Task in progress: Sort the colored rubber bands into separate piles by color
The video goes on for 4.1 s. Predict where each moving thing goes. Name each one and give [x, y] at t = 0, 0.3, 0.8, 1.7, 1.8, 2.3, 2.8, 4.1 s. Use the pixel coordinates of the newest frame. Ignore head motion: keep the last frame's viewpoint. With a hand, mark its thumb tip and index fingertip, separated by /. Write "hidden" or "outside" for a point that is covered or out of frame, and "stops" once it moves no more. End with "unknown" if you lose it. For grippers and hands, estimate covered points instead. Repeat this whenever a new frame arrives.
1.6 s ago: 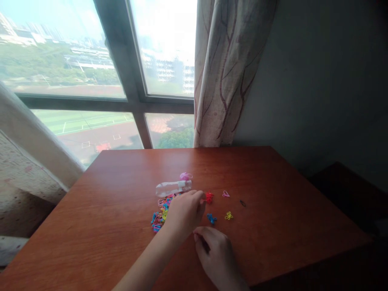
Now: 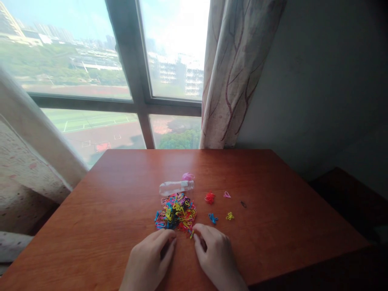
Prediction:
yellow rubber band: [192, 234] [190, 234] [193, 236] [201, 225] [206, 223] [230, 216] hidden hidden
left hand: [172, 241]/[176, 242] [172, 242]/[176, 243] [172, 242]/[176, 242] [172, 241]/[176, 242] [172, 241]/[176, 242] [172, 242]/[177, 242] [183, 249]/[183, 247] [188, 241]/[184, 245]
right hand: [200, 236]/[192, 234] [199, 235]/[196, 239] [199, 236]/[195, 240] [208, 231]/[203, 231] [214, 229]/[210, 228] [233, 219]/[232, 218] [212, 231]/[207, 232] [202, 237]/[196, 238]

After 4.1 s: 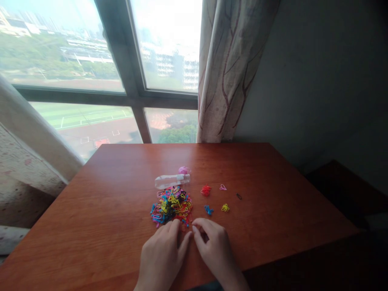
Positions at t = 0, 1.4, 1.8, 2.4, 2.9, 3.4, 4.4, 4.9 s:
red rubber band: [183, 230] [202, 191] hidden hidden hidden hidden hidden hidden
blue rubber band: [186, 225] [186, 225] [188, 224] [186, 225] [213, 213] [211, 212] hidden hidden
red rubber band: hidden hidden hidden hidden [188, 221] [188, 221] [189, 221] [195, 202]
left hand: [183, 232]/[180, 236] [197, 191]/[198, 193] [174, 222]/[179, 221] [173, 228]/[178, 227] [172, 228]/[178, 229] [173, 228]/[177, 228] [183, 225]/[186, 224] [191, 203]/[191, 208]
right hand: [197, 228]/[191, 229] [198, 229]/[190, 229] [196, 229]/[190, 228] [195, 229]/[191, 234] [215, 217]/[213, 219] [215, 216]/[213, 220] [198, 230]/[192, 233] [198, 231]/[193, 234]

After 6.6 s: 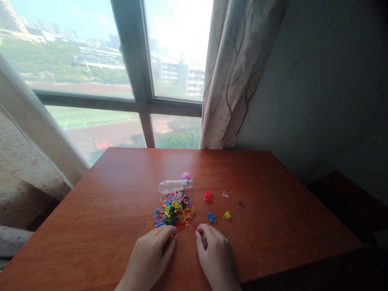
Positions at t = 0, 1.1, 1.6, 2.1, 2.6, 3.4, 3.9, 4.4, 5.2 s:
red rubber band: [195, 229] [209, 197] hidden hidden hidden hidden hidden hidden hidden
red rubber band: [181, 227] [181, 227] [181, 227] [181, 227] [180, 227] [201, 198] [204, 194] hidden hidden
pink rubber band: [191, 227] [191, 227] [191, 227] [191, 227] [191, 227] [191, 227] [191, 227] [191, 227] [215, 206]
left hand: [172, 235]/[177, 238] [171, 237]/[177, 240] [172, 237]/[177, 239] [172, 233]/[176, 232] [173, 232]/[176, 235] [196, 200]/[196, 205] [198, 195]/[198, 199] [176, 235]/[180, 238] [173, 236]/[177, 239]
right hand: [201, 231]/[198, 237] [212, 199]/[209, 199] [201, 223]/[195, 226] [199, 231]/[194, 235] [199, 232]/[194, 236] [200, 232]/[194, 235] [200, 231]/[193, 233] [196, 231]/[193, 234] [220, 211]/[218, 214]

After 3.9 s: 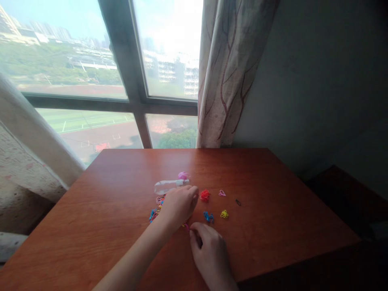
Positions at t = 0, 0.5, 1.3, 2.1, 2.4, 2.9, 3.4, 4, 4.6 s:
pink rubber band: [187, 228] [188, 227] [212, 205] [221, 196] stops
left hand: [194, 195]/[195, 199] [172, 236]/[176, 238] [169, 237]/[174, 240] [170, 238]/[174, 240] [170, 238]/[174, 241] [169, 238]/[174, 241] [170, 233]/[176, 225] [174, 228]/[177, 225] [171, 230]/[175, 226]
right hand: [197, 231]/[190, 233] [193, 231]/[190, 234] [217, 210]/[215, 213] [217, 207]/[214, 210] [225, 205]/[220, 202] [207, 217]/[200, 215] [196, 231]/[188, 230] stops

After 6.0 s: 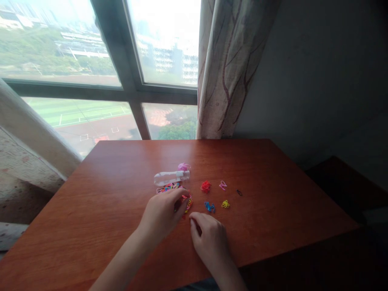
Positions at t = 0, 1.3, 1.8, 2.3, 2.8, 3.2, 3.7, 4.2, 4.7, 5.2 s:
orange-red rubber band: [190, 199] [201, 193] stops
yellow rubber band: hidden hidden [184, 212] [182, 212] [182, 218] [219, 205] [228, 206] stops
left hand: [185, 199]/[187, 201] [167, 233]/[173, 232] [166, 234]/[172, 235] [166, 234]/[172, 235] [166, 235]/[171, 235] [166, 234]/[171, 235] [166, 235]/[171, 236] [167, 234]/[171, 235] [166, 234]/[171, 234] [169, 230]/[174, 228]
right hand: [196, 222]/[188, 222] [196, 220]/[189, 220] [191, 216]/[186, 213] [188, 215]/[184, 212] [190, 220]/[187, 224] [223, 210]/[223, 212] [231, 209]/[231, 211] [209, 217]/[207, 221] [196, 223]/[191, 227] [193, 221]/[189, 224]

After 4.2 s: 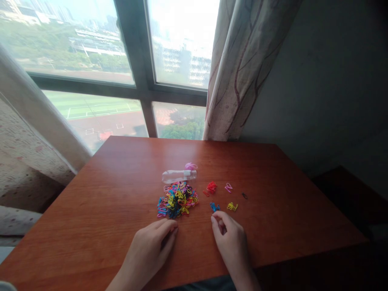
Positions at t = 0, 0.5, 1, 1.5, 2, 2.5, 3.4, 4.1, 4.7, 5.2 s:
orange-red rubber band: hidden hidden hidden [185, 212] [187, 214] [206, 195] [205, 188] stops
yellow rubber band: hidden hidden hidden hidden hidden hidden hidden [186, 210] [194, 218] [234, 209]
left hand: [173, 230]/[177, 232] [173, 230]/[177, 231] [175, 227]/[179, 225] [180, 218]/[184, 214] [183, 220]/[185, 221] [200, 197]/[201, 200] [193, 195]/[195, 195] [175, 227]/[179, 228] stops
right hand: [215, 217]/[212, 221] [201, 222]/[196, 225] [198, 220]/[194, 222] [199, 221]/[194, 224] [199, 221]/[195, 226] [199, 222]/[195, 226] [198, 222]/[194, 224] [194, 215]/[190, 213] [200, 221]/[196, 225] [237, 213]/[236, 215]

